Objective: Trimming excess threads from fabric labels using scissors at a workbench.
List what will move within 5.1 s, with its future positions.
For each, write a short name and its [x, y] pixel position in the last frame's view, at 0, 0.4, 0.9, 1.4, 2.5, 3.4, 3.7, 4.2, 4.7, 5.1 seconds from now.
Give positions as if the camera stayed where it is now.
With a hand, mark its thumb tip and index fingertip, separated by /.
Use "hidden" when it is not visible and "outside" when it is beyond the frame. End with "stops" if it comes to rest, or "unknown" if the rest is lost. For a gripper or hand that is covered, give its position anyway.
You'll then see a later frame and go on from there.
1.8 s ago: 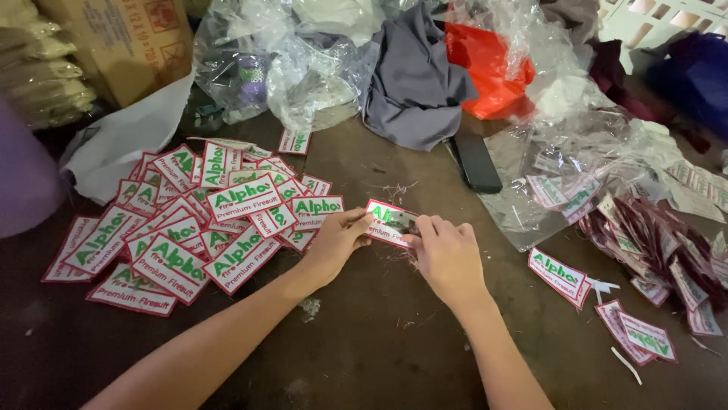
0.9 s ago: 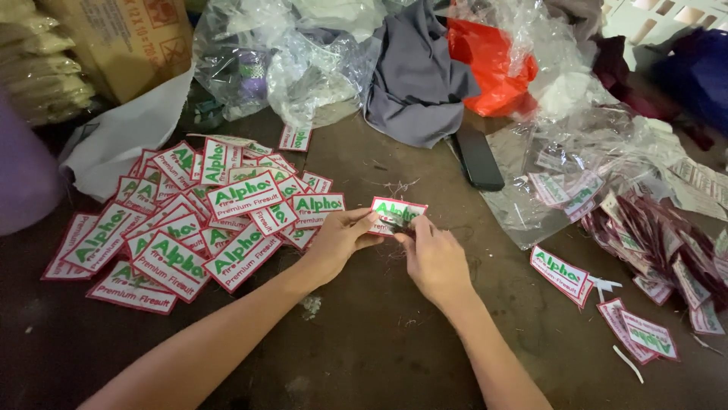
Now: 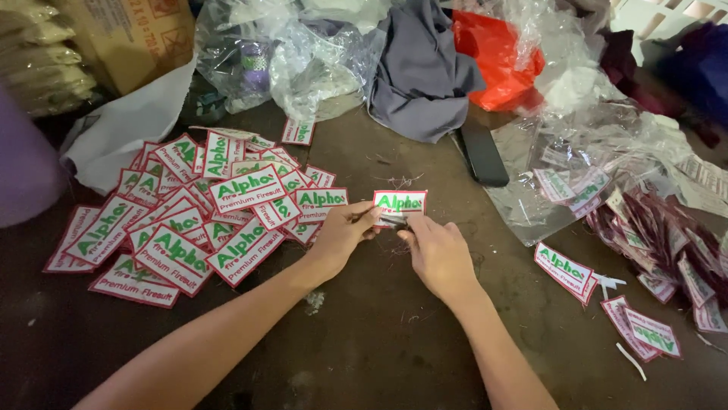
small metal thread snips: [398, 224] [408, 221] [402, 223] [405, 221] [404, 224] [402, 226] [400, 225] [419, 213] [407, 218] [407, 217]
right hand: [401, 235]/[412, 233] [407, 233]/[421, 227] [401, 236]/[414, 231] [404, 235]/[415, 231] [403, 237]/[416, 233] [402, 240]/[414, 235] [401, 240]/[411, 236] [414, 224]/[431, 222] [403, 230]/[420, 228] [403, 229]/[422, 231]

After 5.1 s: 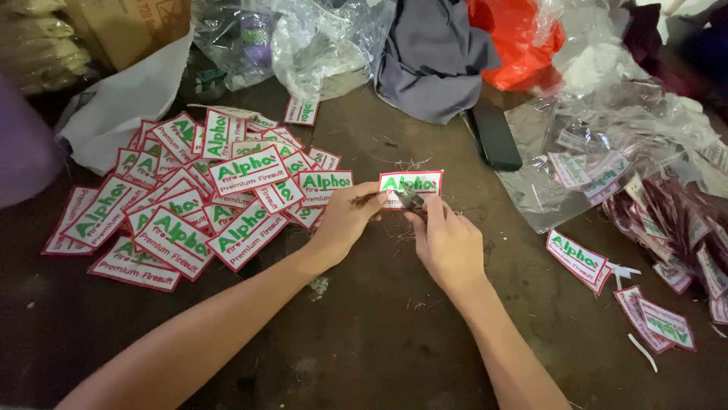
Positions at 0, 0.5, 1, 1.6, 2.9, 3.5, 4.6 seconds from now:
white Alpha label with red border: [411, 190] [407, 190] [408, 191] [406, 188] [407, 191] [401, 180] [400, 178]
right hand: [409, 214]/[429, 216] [423, 206]/[430, 209] [407, 213]/[421, 217] stops

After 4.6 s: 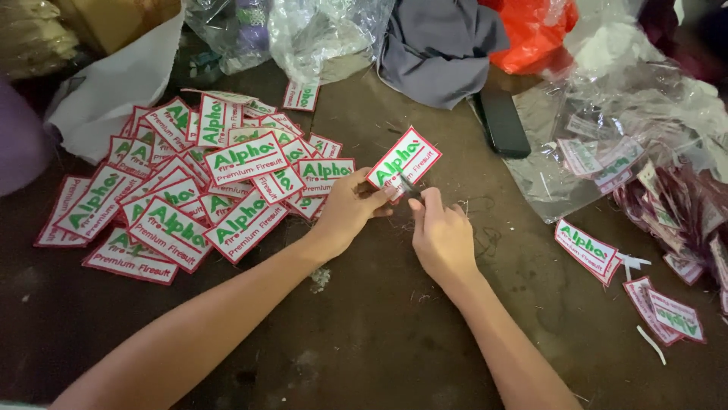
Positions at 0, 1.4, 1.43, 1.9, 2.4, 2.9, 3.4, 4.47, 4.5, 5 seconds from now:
white Alpha label with red border: [404, 165] [412, 186] [410, 183] [410, 175] stops

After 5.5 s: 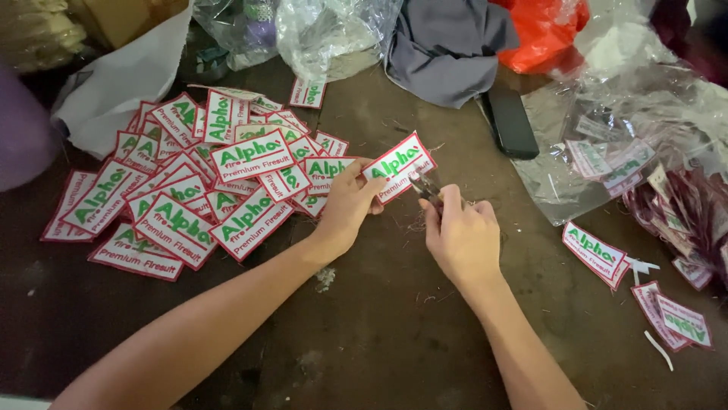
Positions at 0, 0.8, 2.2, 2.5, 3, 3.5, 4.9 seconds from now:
white Alpha label with red border: [399, 166] [402, 167] [413, 174] [412, 173] [414, 174] [413, 177] [412, 181]
left hand: [386, 178]/[385, 168] [397, 182]/[389, 169] [395, 178]/[396, 172] [396, 180]/[399, 172] [396, 179]/[399, 172] [399, 183]/[404, 177] [396, 184]/[398, 186]
right hand: [424, 202]/[444, 209] [424, 203]/[433, 209] stops

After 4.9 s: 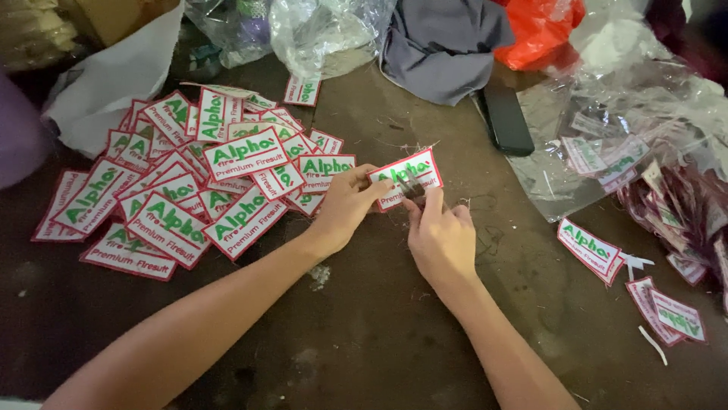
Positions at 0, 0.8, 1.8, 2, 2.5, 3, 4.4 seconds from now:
white Alpha label with red border: [406, 179] [404, 180] [408, 185] [408, 185] [408, 181] [408, 181] [391, 171]
left hand: [391, 182]/[393, 184] [391, 182]/[392, 182] [395, 187]/[399, 180] [394, 187]/[398, 181] [393, 184]/[396, 174] [394, 185]/[398, 173] [387, 184]/[381, 175]
right hand: [406, 203]/[426, 210] [406, 200]/[427, 211] [413, 207]/[427, 209] [420, 206]/[430, 209] [415, 206]/[431, 207] [412, 205]/[429, 209] [424, 203]/[440, 210]

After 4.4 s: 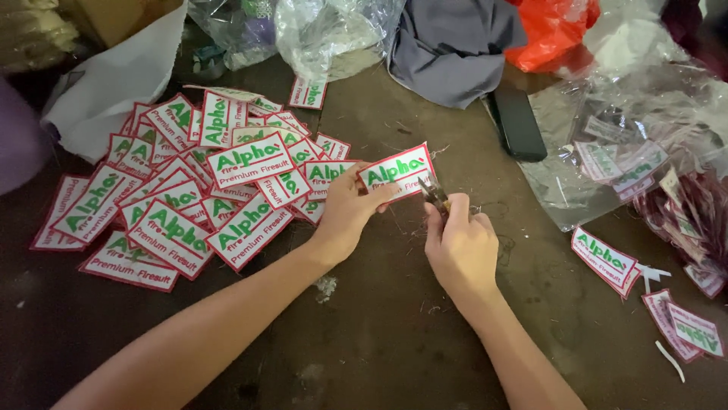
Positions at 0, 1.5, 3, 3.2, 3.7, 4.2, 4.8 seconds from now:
white Alpha label with red border: [398, 174] [401, 166] [394, 155] [393, 157] [388, 158] [390, 162] [388, 172]
left hand: [394, 188]/[387, 178] [402, 179]/[393, 160] [396, 174]/[397, 165] [396, 174]/[396, 165] [395, 173]/[391, 163] [399, 177]/[393, 163] [403, 183]/[394, 170]

